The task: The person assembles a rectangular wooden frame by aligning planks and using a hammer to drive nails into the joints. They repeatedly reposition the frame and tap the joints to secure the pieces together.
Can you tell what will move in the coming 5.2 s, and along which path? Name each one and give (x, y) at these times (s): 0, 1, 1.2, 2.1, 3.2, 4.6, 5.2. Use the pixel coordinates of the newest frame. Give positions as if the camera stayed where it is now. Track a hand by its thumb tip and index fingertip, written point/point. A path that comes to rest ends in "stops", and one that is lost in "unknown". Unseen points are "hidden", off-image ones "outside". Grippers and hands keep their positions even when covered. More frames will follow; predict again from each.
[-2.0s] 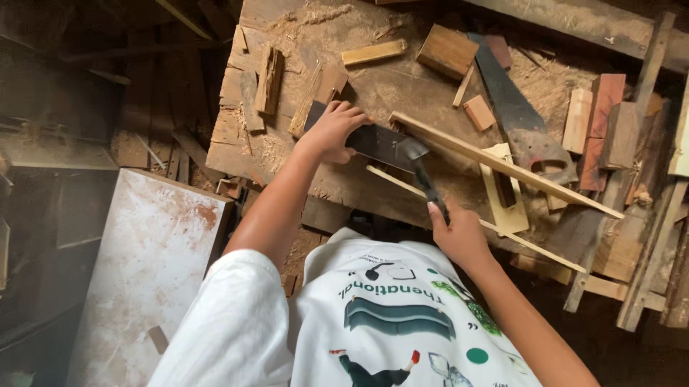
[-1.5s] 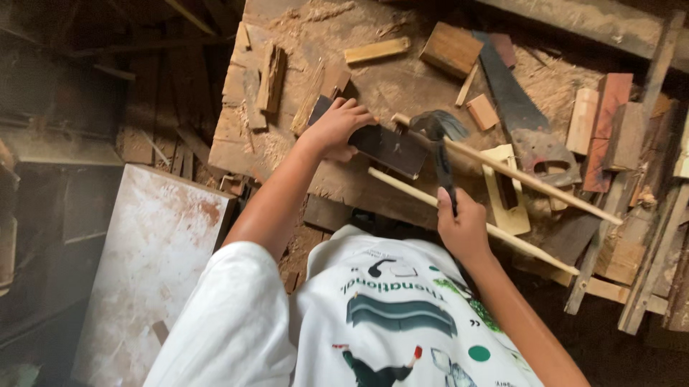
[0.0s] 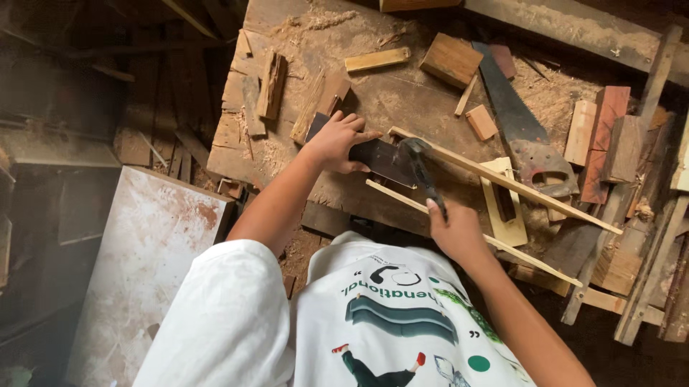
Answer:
claw hammer: (424, 174) (429, 188) (414, 174) (418, 183) (479, 159) (529, 163) (529, 163)
long wooden frame with dark sides: (469, 202) (467, 204) (465, 199) (466, 201) (474, 206) (670, 188) (573, 37)
left hand: (364, 173)/(380, 131) (361, 171)/(377, 130) (360, 172)/(376, 131) (356, 171)/(372, 124) (375, 178)/(387, 113) (532, 247)/(622, 159) (562, 150)/(527, 98)
right hand: (430, 202)/(440, 221) (421, 206)/(428, 206) (420, 206)/(427, 214) (419, 200)/(428, 207) (480, 198)/(480, 208) outside (492, 236)/(510, 205)

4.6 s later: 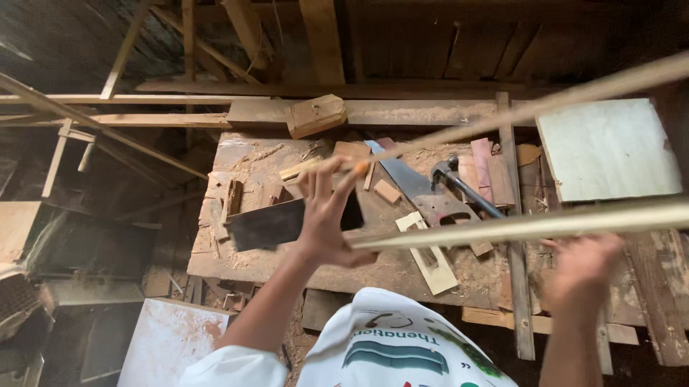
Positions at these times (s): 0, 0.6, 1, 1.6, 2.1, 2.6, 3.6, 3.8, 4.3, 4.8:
long wooden frame with dark sides: (474, 177) (389, 109) (305, 147) (323, 183) (323, 207) (310, 208) stops
pale plank with rectangular slot: (426, 255) (426, 255) (426, 255) (426, 255) (426, 255) (426, 255) (426, 255) (426, 255) (411, 231) (374, 267)
left hand: (384, 244)/(361, 165) (410, 176)/(393, 152) (345, 195)/(362, 175) (327, 216)/(351, 189) (316, 231)/(299, 229) (369, 226)/(374, 206) (374, 254)/(371, 221) (375, 258)/(371, 221) (371, 248)/(363, 218) (351, 245)/(356, 220)
right hand: (587, 239)/(576, 226) (424, 262)/(432, 232) (452, 278)/(452, 233) (434, 276)/(444, 232) (426, 290)/(428, 243) (405, 306)/(410, 258) (452, 249)/(465, 237) (432, 262)/(443, 254) (416, 248)/(429, 240) (391, 289)/(396, 271)

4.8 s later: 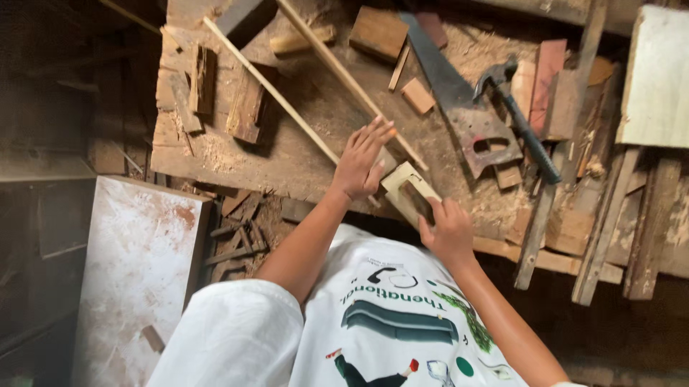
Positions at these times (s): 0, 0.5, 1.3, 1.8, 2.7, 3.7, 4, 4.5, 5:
claw hammer: (518, 118) (518, 118) (518, 118) (518, 118) (518, 97) (464, 192) (467, 182) (478, 183) (457, 194)
pale plank with rectangular slot: (412, 196) (403, 196) (448, 203) (492, 213) (486, 221) (463, 222) (466, 226) (463, 225) (464, 233)
left hand: (383, 164)/(392, 133) (395, 186)/(381, 177) (410, 182)/(392, 158) (435, 201)/(385, 160) (436, 195)/(381, 155) stops
right hand: (421, 217)/(430, 199) (417, 216)/(427, 199) (424, 210)/(436, 198) (460, 192)/(476, 173) (526, 141)/(544, 119) (482, 229)/(489, 226) (480, 226)/(491, 228) stops

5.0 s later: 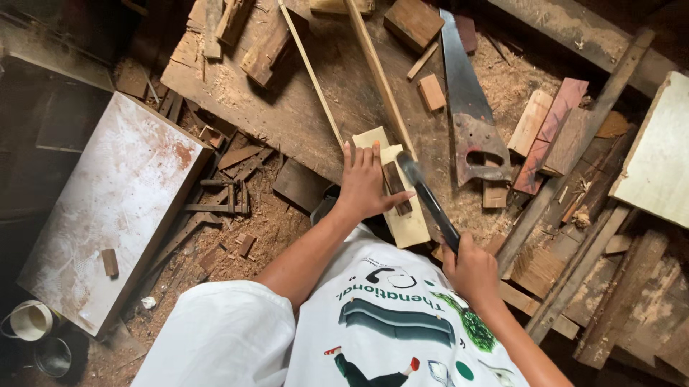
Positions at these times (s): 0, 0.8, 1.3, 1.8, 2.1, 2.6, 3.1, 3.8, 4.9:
claw hammer: (427, 199) (428, 195) (437, 196) (425, 191) (442, 191) (441, 195) (440, 193) (422, 193) (436, 178)
left hand: (411, 195)/(369, 140) (407, 192)/(372, 140) (408, 191)/(369, 140) (410, 190)/(371, 137) (406, 185)/(368, 140) (397, 178)/(363, 137) (395, 175)/(359, 137) (402, 177)/(365, 136) (412, 190)/(394, 194)
right hand: (441, 241)/(456, 242) (440, 240)/(453, 241) (440, 240)/(442, 244) (438, 232)/(442, 241) (441, 235)/(443, 244) (444, 239)/(442, 249) (445, 236)/(445, 247) (433, 233)/(439, 239) (440, 227)/(436, 242)

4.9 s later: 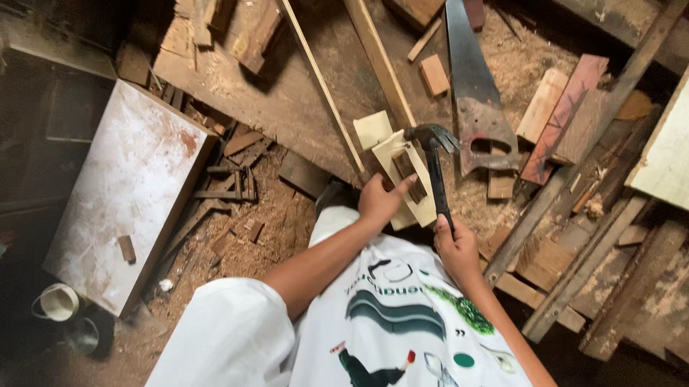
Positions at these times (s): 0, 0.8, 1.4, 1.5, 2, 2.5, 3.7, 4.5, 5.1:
claw hammer: (436, 172) (439, 183) (441, 184) (436, 183) (426, 194) (432, 178) (438, 185) (427, 176) (449, 180)
pale plank with rectangular slot: (407, 178) (398, 192) (393, 191) (391, 190) (386, 194) (386, 189) (387, 193) (385, 186) (389, 189)
left hand: (411, 185)/(393, 187) (396, 180)/(396, 174) (392, 178)/(389, 177) (392, 178)/(388, 180) (383, 178)/(381, 178) (384, 179)/(380, 183) (384, 179)/(377, 180) (387, 180)/(379, 186) (387, 180)/(377, 188)
right hand: (439, 222)/(435, 237) (446, 235)/(443, 246) (447, 233)/(445, 245) (445, 232)/(445, 246) (435, 236)/(438, 248) (442, 229)/(441, 246) (448, 235)/(447, 253) (440, 231)/(441, 248) (444, 231)/(444, 239)

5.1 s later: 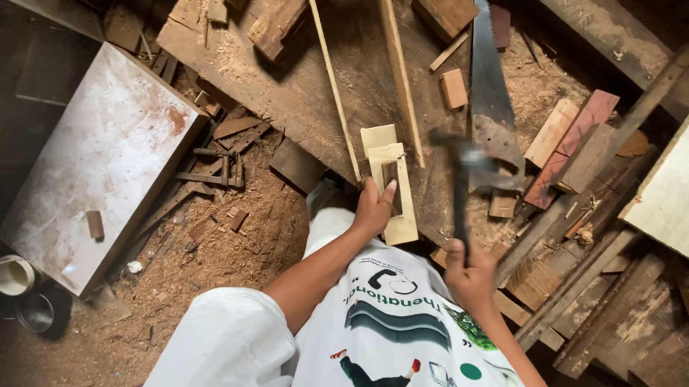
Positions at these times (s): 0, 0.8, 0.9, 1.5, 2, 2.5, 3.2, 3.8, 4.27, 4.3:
claw hammer: (461, 191) (437, 203) (433, 182) (454, 186) (430, 190) (450, 181) (443, 179) (460, 186) (426, 191) (420, 190)
right hand: (451, 241)/(448, 249) (448, 240)/(451, 251) (445, 237)/(447, 255) (449, 234)/(451, 247) (442, 235)/(449, 253) (446, 235)/(446, 238) (448, 235)/(451, 243) (448, 230)/(450, 237) (438, 229)/(448, 250) (436, 230)/(448, 250)

